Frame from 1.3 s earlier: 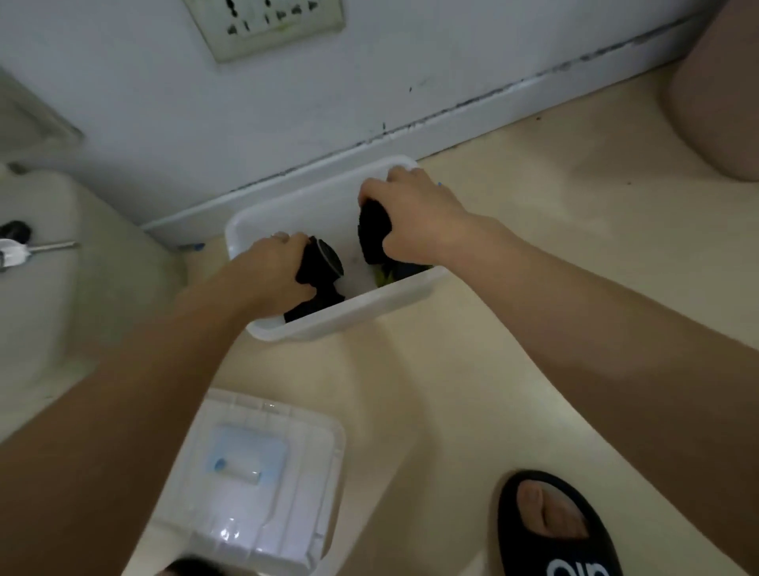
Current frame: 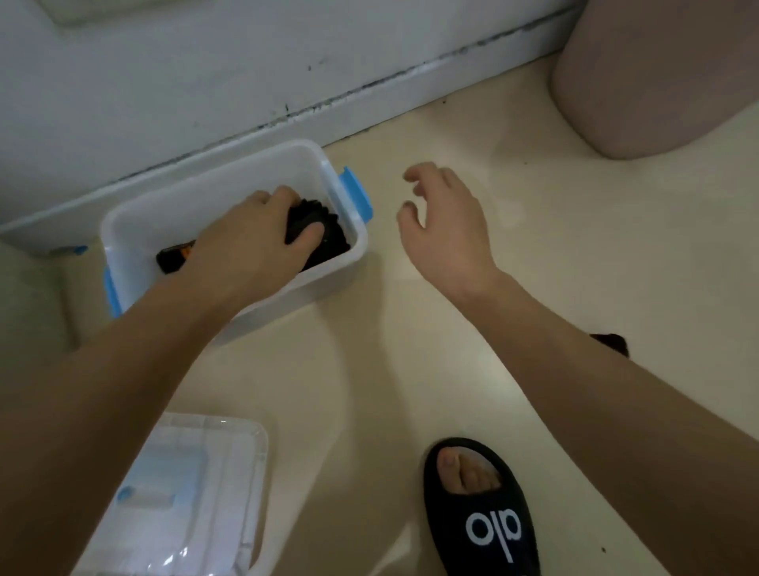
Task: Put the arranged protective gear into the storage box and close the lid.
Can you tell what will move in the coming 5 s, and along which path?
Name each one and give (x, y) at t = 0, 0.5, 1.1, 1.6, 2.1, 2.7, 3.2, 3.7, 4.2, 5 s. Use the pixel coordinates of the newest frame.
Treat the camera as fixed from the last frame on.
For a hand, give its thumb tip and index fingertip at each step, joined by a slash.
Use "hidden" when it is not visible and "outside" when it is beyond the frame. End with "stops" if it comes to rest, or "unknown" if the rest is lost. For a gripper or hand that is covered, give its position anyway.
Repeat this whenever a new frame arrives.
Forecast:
clear plastic lid with blue handle: (166, 499) (166, 499) (166, 499) (166, 499) (166, 499) (173, 514) (135, 452) (139, 149) (212, 217) (224, 232)
small black rolled wrap: (611, 346) (606, 349) (243, 175) (258, 200) (256, 201) (256, 201) (256, 201) (256, 201) hidden hidden
left hand: (320, 221)/(297, 205) (418, 308)/(409, 267) (254, 307)/(260, 294) (240, 310)/(252, 285) (118, 435)/(121, 394) (159, 491)/(191, 419) (153, 420)/(148, 392) (31, 167)/(3, 153) (225, 306)/(207, 291) (161, 282)/(97, 238)
right hand: (409, 207)/(406, 177) (574, 363)/(592, 332) (284, 192)/(246, 138) (284, 200)/(279, 173) (185, 439)/(171, 403) (242, 444)/(238, 436) (190, 365)/(194, 367) (261, 128)/(261, 126) (312, 250)/(315, 232) (309, 233)/(328, 187)

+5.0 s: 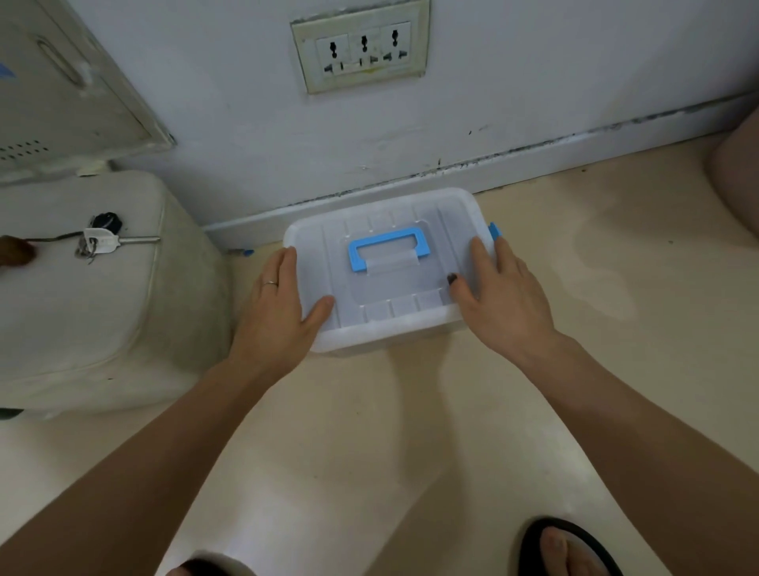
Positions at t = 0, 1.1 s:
left hand: (326, 295)/(287, 250) (331, 300)/(289, 283)

